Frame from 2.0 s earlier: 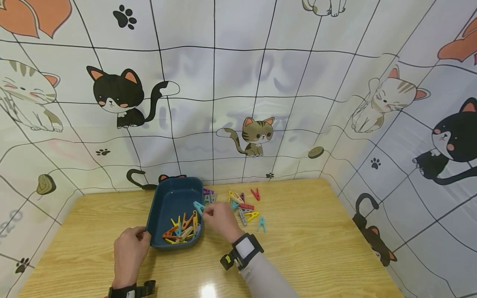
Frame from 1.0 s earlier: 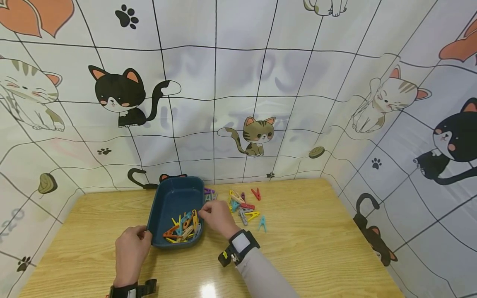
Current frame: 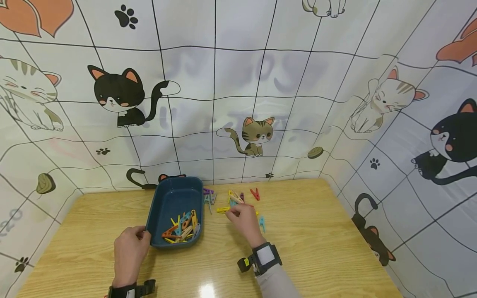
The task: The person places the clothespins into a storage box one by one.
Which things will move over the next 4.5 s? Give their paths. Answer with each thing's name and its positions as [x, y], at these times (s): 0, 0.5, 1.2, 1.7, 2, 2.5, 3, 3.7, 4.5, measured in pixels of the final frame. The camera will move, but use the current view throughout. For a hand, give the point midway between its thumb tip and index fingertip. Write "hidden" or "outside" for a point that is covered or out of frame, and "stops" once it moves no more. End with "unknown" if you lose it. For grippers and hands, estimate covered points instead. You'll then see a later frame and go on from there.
light blue clothespin: [262, 223] [262, 223] [262, 223] [262, 223] [262, 223] [261, 223] [262, 223] [255, 219] [236, 205]
right hand: [230, 214] [239, 221] [260, 225] [267, 226] [268, 229] [268, 232] [268, 231] [261, 225] [243, 211]

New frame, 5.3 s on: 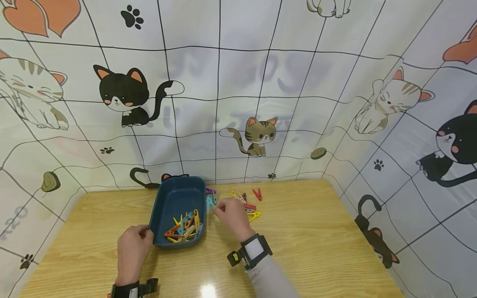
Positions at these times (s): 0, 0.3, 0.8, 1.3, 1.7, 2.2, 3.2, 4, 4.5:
light blue clothespin: [210, 203] [203, 206] [197, 207] [199, 214] stops
right hand: [219, 211] [211, 212] [206, 212] [205, 211] [209, 209] [223, 205] [244, 207] [244, 210] [244, 211]

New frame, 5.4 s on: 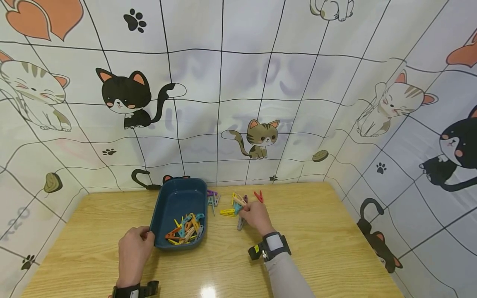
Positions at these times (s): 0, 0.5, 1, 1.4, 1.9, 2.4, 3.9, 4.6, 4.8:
gray clothespin: [241, 222] [235, 217] [224, 211] [212, 207] [201, 216] [200, 220] stops
right hand: [243, 215] [238, 209] [228, 203] [217, 202] [204, 210] [205, 211] [249, 211] [258, 222] [259, 224]

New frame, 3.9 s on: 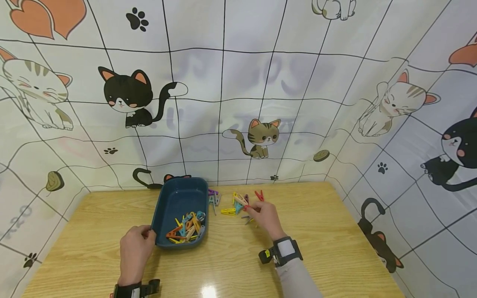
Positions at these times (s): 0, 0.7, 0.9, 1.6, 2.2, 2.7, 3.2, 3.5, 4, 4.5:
yellow clothespin: [257, 219] [257, 219] [256, 218] [257, 218] [253, 215] [242, 206] [224, 202] [213, 202] [201, 206] [201, 211]
right hand: [250, 211] [259, 222] [260, 224] [263, 229] [261, 225] [249, 215] [231, 210] [224, 212] [209, 214] [210, 212]

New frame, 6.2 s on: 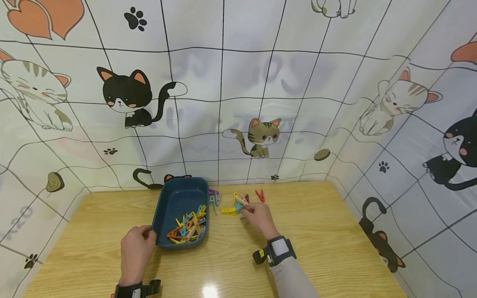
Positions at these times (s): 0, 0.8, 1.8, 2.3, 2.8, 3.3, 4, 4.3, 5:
gray clothespin: [244, 218] [244, 218] [245, 219] [244, 218] [240, 216] [231, 211] [205, 210] [201, 209] [198, 218]
right hand: [246, 213] [249, 224] [250, 227] [251, 227] [248, 225] [238, 219] [215, 219] [209, 218] [214, 214]

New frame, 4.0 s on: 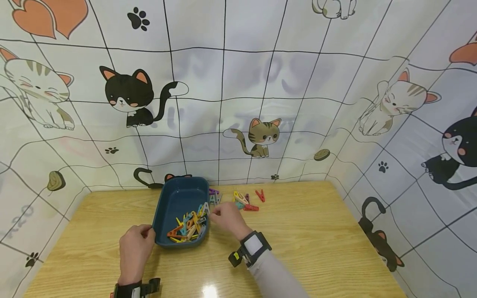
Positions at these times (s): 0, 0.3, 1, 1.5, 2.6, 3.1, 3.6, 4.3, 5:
gray clothespin: [206, 209] [201, 208] [198, 217] stops
right hand: [216, 218] [210, 217] [215, 213] [231, 208] [242, 210] [242, 210] [244, 210] [239, 211] [237, 213]

